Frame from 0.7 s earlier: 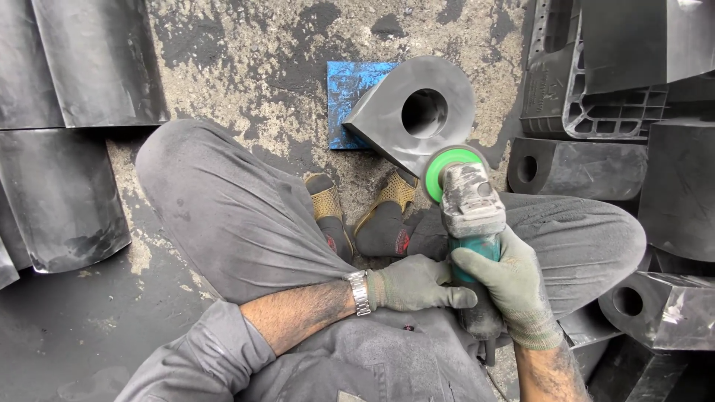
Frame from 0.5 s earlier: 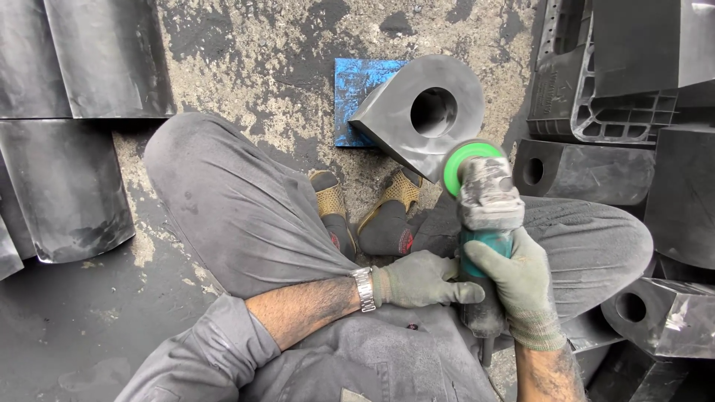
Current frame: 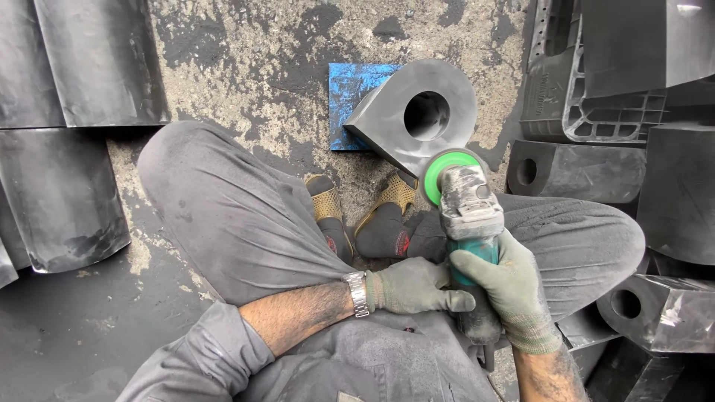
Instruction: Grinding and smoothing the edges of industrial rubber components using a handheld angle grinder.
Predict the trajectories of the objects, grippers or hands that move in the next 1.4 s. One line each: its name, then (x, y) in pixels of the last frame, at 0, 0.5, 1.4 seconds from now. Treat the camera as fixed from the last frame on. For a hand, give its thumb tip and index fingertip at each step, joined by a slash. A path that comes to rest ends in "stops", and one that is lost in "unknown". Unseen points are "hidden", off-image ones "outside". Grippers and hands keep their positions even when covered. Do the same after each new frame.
teal angle grinder with green disc: (473, 232) (500, 228) (477, 237)
left hand: (471, 305)/(444, 294) (481, 299)/(452, 294) (479, 307)/(457, 303)
right hand: (460, 252)/(466, 229) (478, 248)/(483, 230) (472, 240)/(461, 236)

